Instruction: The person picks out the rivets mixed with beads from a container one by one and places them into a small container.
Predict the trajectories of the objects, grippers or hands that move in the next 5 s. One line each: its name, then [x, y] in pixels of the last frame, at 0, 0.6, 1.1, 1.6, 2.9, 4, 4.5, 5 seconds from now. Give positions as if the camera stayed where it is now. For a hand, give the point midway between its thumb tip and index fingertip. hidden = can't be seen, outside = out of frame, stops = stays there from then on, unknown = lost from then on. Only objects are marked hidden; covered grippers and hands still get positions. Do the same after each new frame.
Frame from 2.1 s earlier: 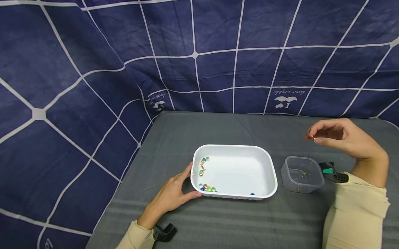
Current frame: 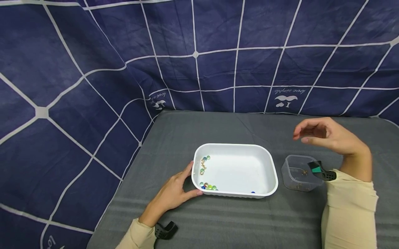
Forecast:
right hand: [300, 139] [283, 140] [270, 141] [261, 142] [229, 141] [209, 144] [206, 153] [205, 163]

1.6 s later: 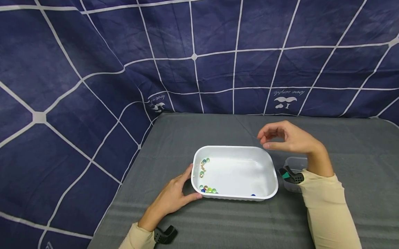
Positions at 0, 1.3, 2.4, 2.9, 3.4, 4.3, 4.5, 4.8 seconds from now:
right hand: [261, 144] [228, 143] [209, 146] [206, 156] [205, 166] [201, 178] stops

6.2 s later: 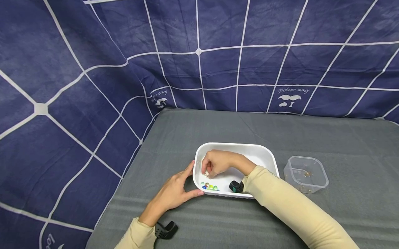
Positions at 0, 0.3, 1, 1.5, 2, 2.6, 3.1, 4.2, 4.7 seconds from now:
small gold rivet: [206, 174] [205, 177] [205, 176] [205, 174] [205, 171] [206, 167] [207, 163] [225, 155] [233, 150]
right hand: [205, 179] [204, 180] [202, 182] [203, 180] [204, 177] [204, 170] [205, 166] [223, 159] [232, 154]

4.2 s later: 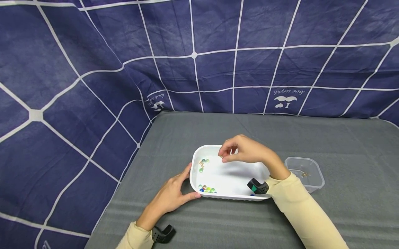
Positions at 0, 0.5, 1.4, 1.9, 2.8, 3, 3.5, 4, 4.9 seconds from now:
small gold rivet: [221, 158] [229, 152] [257, 143] [269, 141] [294, 137] [299, 137] [310, 136] [317, 136] hidden
right hand: [220, 162] [228, 156] [255, 147] [269, 144] [294, 141] [299, 141] [310, 140] [318, 139] [314, 139]

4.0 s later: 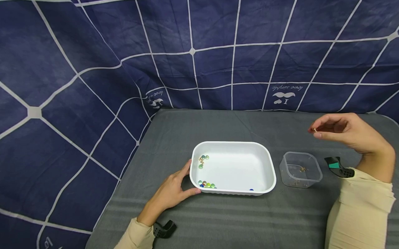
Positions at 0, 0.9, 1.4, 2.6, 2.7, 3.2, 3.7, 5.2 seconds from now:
right hand: [316, 134] [312, 134] [308, 133] [280, 135] [276, 135] [263, 134] [251, 131] [208, 138]

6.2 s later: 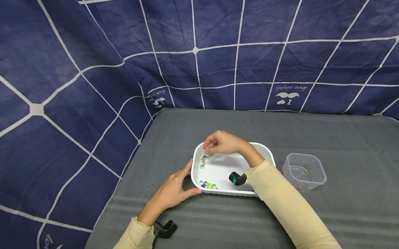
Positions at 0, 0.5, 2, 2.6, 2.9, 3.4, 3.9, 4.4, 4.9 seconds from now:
right hand: [203, 154] [203, 161] [204, 167] [205, 167] [205, 166] [206, 166] [207, 163] [208, 161] [208, 159]

